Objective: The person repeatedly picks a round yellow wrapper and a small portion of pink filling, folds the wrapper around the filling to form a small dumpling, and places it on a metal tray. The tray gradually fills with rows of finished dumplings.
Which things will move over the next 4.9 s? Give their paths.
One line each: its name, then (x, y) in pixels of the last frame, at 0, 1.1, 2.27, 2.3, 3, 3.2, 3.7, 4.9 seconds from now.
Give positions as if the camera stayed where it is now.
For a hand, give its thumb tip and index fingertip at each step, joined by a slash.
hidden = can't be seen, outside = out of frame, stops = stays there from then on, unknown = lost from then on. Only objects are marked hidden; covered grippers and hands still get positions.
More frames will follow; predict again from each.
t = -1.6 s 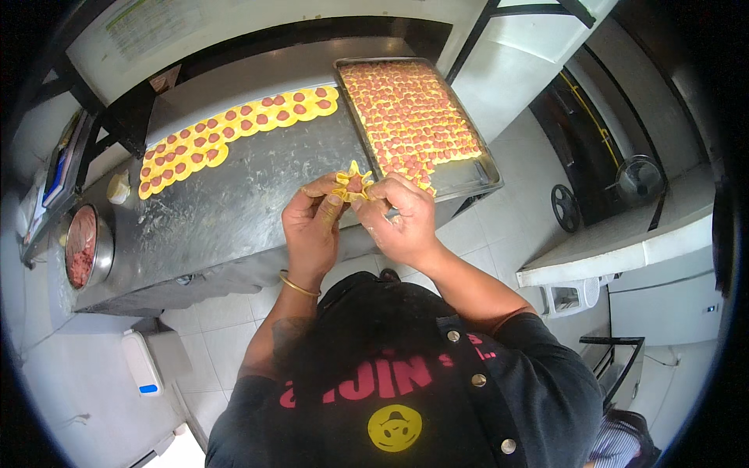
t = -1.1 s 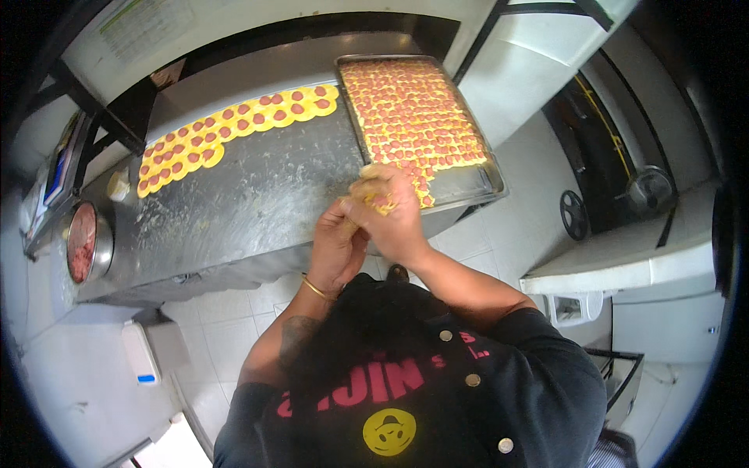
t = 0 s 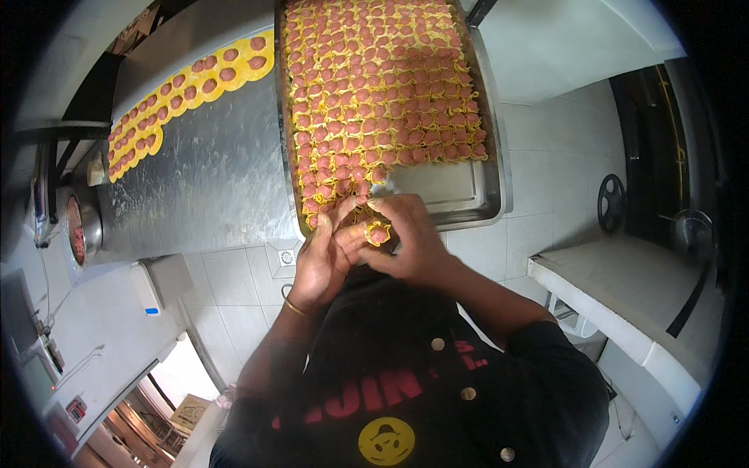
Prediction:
yellow dumpling with pink filling: (377, 234) (388, 182) hidden hidden hidden hidden hidden hidden
yellow wrapper with pink filling: (152, 140) (152, 140) (155, 153) (153, 155) (157, 241) (170, 257) (206, 331) (166, 344)
left hand: (320, 213)/(358, 198) (254, 242)/(257, 222) (185, 198)/(185, 186) (187, 196)/(187, 183) (162, 232)/(167, 216) (168, 250)/(169, 230) (204, 304)/(202, 294) (170, 304)/(174, 290)
right hand: (369, 236)/(374, 204) (379, 191)/(392, 174) (171, 151)/(174, 144) (172, 152)/(174, 146) (204, 222)/(198, 213) (202, 237)/(197, 223) (234, 302)/(227, 287) (187, 316)/(174, 278)

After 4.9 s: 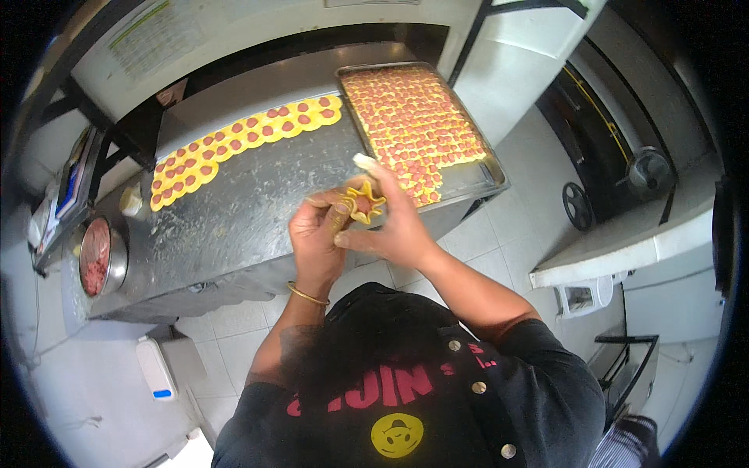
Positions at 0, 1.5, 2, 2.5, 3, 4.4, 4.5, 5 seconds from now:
yellow wrapper with pink filling: (363, 202) (468, 161) (448, 172) (449, 172) hidden hidden hidden hidden
yellow wrapper with pink filling: (207, 171) (207, 171) (207, 171) (207, 171) (207, 171) (270, 201) (283, 192) (346, 202)
left hand: (336, 206)/(342, 194) (419, 193)/(414, 189) (392, 221)/(388, 215) (383, 223)/(378, 217) (345, 229)/(343, 225) (250, 199)/(257, 189) (262, 189)/(269, 179) (325, 206)/(327, 196)
right hand: (342, 229)/(357, 172) (449, 197)/(443, 187) (437, 204)/(440, 195) (437, 204)/(444, 198) (445, 188)/(445, 183) (288, 203)/(282, 194) (294, 194)/(288, 188) (364, 200)/(353, 189)

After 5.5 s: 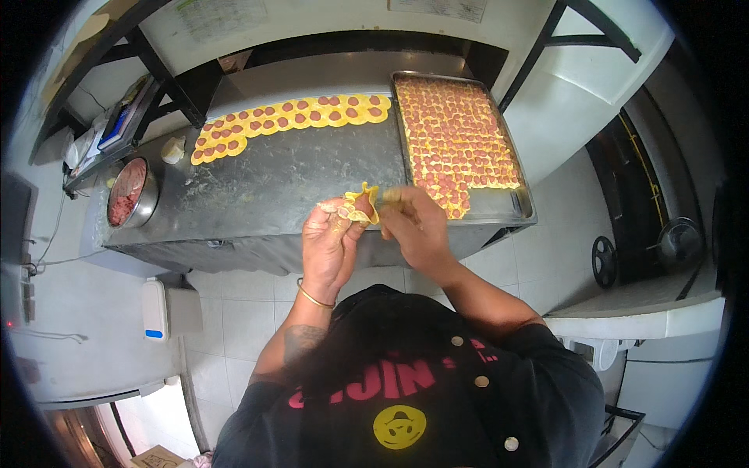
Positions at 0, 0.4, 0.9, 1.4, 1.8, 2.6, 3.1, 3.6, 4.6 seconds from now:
yellow wrapper with pink filling: (363, 205) (354, 202) (383, 202) (439, 214) (491, 209) (477, 206) (468, 211) stops
left hand: (344, 209)/(347, 205) (337, 208)/(340, 202) (370, 202)/(379, 189) (408, 221)/(421, 221) (446, 206)/(459, 210) (478, 225)/(460, 209) (475, 225)/(459, 212) (464, 221)/(452, 208) (451, 217)/(451, 212)
right hand: (384, 211)/(380, 207) (360, 222)/(372, 213) (353, 196)/(377, 169) (409, 217)/(424, 201) (468, 226)/(471, 208) (468, 220)/(466, 213) (468, 222)/(466, 219) (465, 213)/(463, 213) (467, 221)/(469, 224)

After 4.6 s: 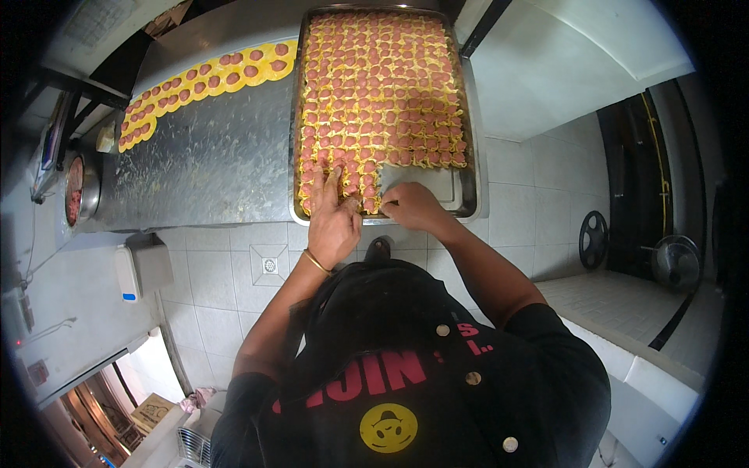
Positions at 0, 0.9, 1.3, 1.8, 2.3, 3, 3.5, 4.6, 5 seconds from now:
yellow wrapper with pink filling: (147, 129) (147, 129) (147, 129) (147, 129) (147, 129) (165, 172) (209, 237) (202, 380) (208, 395)
left hand: (352, 209)/(355, 199) (346, 208)/(355, 198) (285, 205)/(290, 194) (242, 202)/(243, 193) (176, 179)/(181, 182) (173, 177)/(180, 167) (191, 230)/(204, 218) (205, 354)/(208, 355) (211, 367)/(215, 369)
right hand: (386, 207)/(391, 209) (388, 188)/(384, 181) (386, 197)/(383, 190) (388, 189)/(385, 181) (199, 171)/(196, 158) (166, 174)/(172, 170) (221, 246)/(225, 226) (222, 380)/(230, 375) (222, 387)/(232, 391)

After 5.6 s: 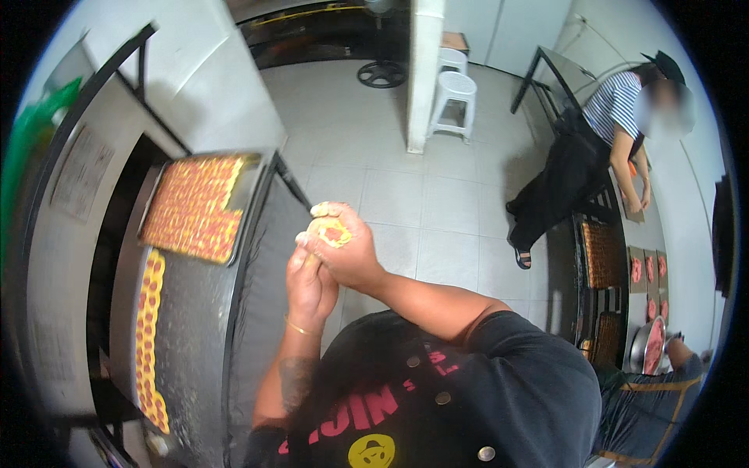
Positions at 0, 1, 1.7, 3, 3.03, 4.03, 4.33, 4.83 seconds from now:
yellow wrapper with pink filling: (332, 233) (302, 186) (227, 202) hidden hidden hidden hidden hidden
yellow wrapper with pink filling: (159, 404) (159, 404) (159, 404) (159, 404) (159, 404) (194, 394) (184, 369) (182, 311)
left hand: (312, 242)/(322, 227) (262, 190)/(294, 182) (200, 222)/(206, 224) (199, 331)/(203, 326) (197, 339)/(201, 334) (197, 393)/(193, 389) (183, 383)/(178, 377) (179, 322)/(175, 321)
right hand: (302, 243)/(309, 215) (284, 198)/(290, 185) (234, 208)/(233, 205) (211, 224)/(212, 220) (203, 236)/(203, 232) (198, 387)/(196, 388) (193, 353)/(194, 356) (180, 301)/(178, 305)

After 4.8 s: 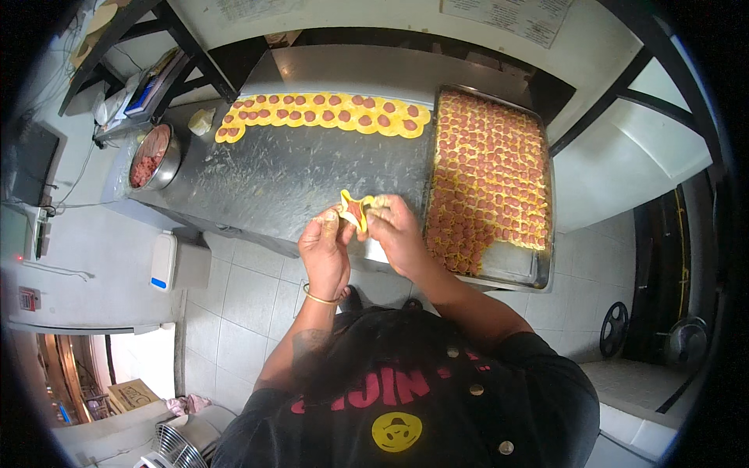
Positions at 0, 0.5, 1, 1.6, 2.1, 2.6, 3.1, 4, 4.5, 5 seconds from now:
yellow wrapper with pink filling: (355, 213) (354, 234) (328, 218) (380, 247) (474, 266) (501, 257) (487, 251) hidden hidden hidden
yellow wrapper with pink filling: (234, 132) (234, 132) (234, 132) (234, 132) (234, 132) (234, 132) (234, 132) (234, 132) (234, 131) (242, 180)
left hand: (338, 215)/(339, 206) (337, 235)/(342, 228) (321, 218)/(328, 213) (372, 243)/(381, 236) (422, 241)/(451, 245) (455, 234)/(455, 227) (401, 258)/(402, 250) (295, 218)/(300, 213) (245, 196)/(252, 193) (257, 187)/(261, 177)
right hand: (368, 214)/(363, 203) (373, 226)/(367, 224) (339, 231)/(363, 197) (360, 244)/(379, 221) (441, 266)/(445, 252) (485, 264)/(489, 255) (477, 259)/(488, 256) (454, 224)/(458, 207) (250, 139)/(253, 134) (261, 195)/(262, 188)

